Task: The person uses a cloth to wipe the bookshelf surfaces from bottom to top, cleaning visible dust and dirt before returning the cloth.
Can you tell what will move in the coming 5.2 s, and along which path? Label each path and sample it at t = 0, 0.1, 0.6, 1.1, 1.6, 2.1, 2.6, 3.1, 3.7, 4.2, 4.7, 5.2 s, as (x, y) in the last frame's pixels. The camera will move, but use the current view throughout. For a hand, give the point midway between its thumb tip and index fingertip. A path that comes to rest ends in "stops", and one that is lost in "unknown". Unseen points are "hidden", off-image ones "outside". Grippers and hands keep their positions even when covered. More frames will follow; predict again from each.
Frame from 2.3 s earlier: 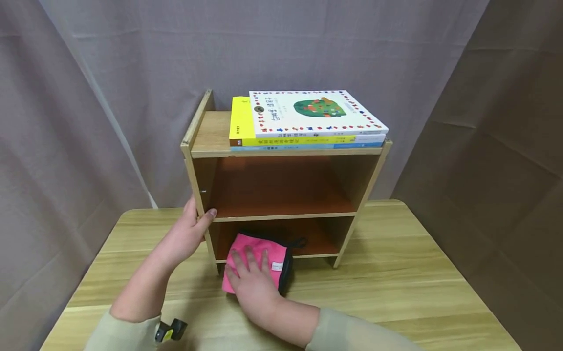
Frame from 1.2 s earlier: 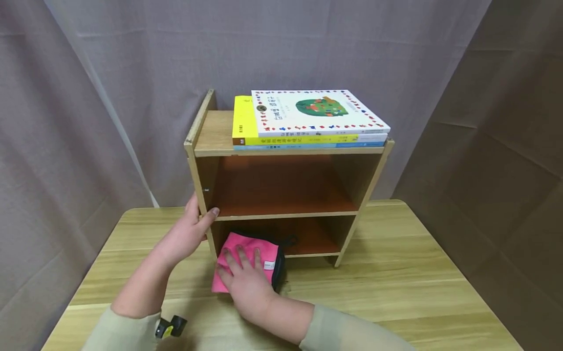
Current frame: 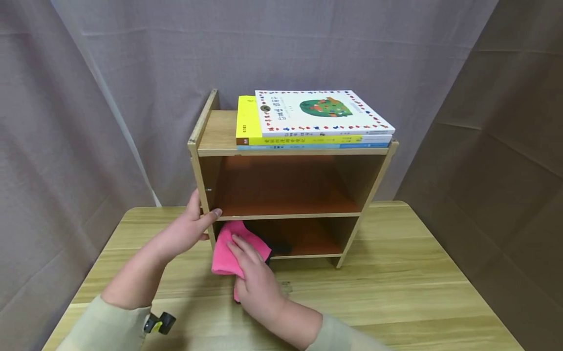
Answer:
pink cleaning cloth: (239, 250) (237, 249) (225, 251) (218, 250) (222, 248) (227, 248) (231, 251) (235, 255) (236, 255) (237, 254) (248, 247) (271, 245)
right hand: (245, 255) (244, 255) (232, 254) (223, 253) (221, 255) (223, 257) (227, 261) (230, 268) (237, 269) (242, 266) (258, 260) (280, 256)

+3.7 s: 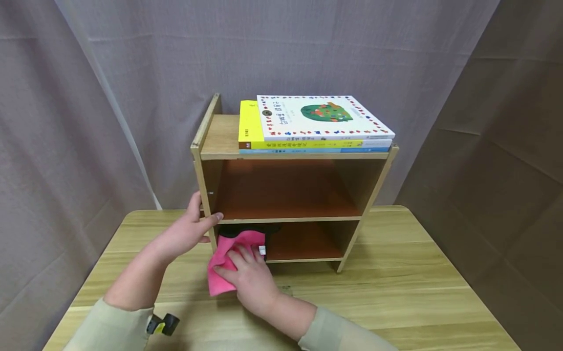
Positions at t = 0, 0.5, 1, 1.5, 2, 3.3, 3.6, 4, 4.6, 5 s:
pink cleaning cloth: (237, 258) (238, 257) (249, 250) (272, 248) (301, 243) (327, 241) (327, 240) (327, 241) (322, 243) (313, 242)
right hand: (237, 272) (242, 270) (259, 263) (280, 259) (310, 249) (341, 243) (345, 241) (346, 244) (331, 254) (313, 254)

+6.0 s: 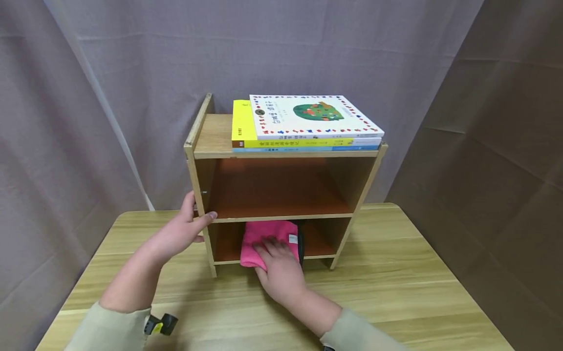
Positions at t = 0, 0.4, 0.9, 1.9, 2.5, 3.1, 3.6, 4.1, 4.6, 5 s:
pink cleaning cloth: (271, 243) (257, 244) (241, 244) (221, 245) (223, 246) (232, 253) (249, 258) (270, 258) (288, 247) (303, 229)
right hand: (264, 254) (250, 254) (237, 251) (222, 235) (229, 240) (243, 255) (270, 265) (292, 264) (304, 252) (318, 234)

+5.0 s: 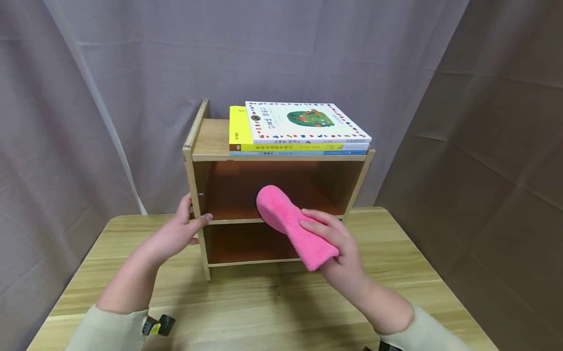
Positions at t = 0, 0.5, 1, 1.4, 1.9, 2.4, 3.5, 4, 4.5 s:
pink cleaning cloth: (296, 228) (312, 201) (300, 205) (296, 213) (296, 214) (296, 213) (326, 189) (336, 194) (340, 195)
right hand: (311, 232) (327, 209) (310, 213) (305, 219) (303, 221) (307, 217) (335, 197) (350, 207) (343, 208)

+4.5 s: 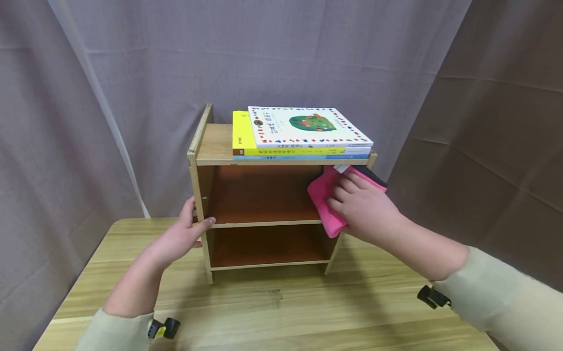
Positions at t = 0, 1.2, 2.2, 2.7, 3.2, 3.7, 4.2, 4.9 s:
pink cleaning cloth: (341, 198) (327, 193) (314, 206) (314, 206) (314, 206) (314, 206) (313, 207) (302, 210)
left hand: (218, 205) (219, 206) (219, 205) (215, 205) (193, 151) (205, 135) (210, 137) (213, 139)
right hand: (345, 211) (314, 204) (300, 215) (300, 216) (299, 216) (300, 216) (299, 215) (287, 216)

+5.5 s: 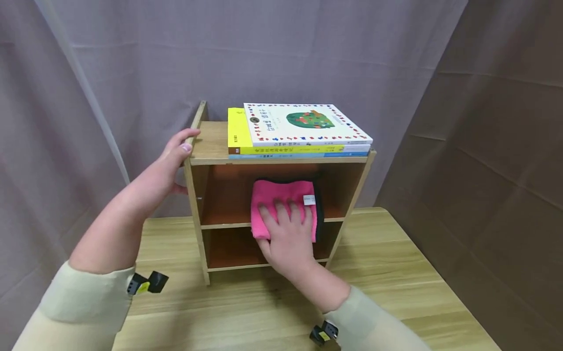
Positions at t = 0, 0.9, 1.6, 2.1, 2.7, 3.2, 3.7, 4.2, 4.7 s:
pink cleaning cloth: (286, 210) (236, 212) (238, 211) (240, 201) (221, 182) (204, 195) (200, 199) (210, 202) (222, 211)
right hand: (269, 218) (217, 224) (221, 221) (230, 204) (223, 172) (199, 190) (210, 203) (221, 211) (226, 226)

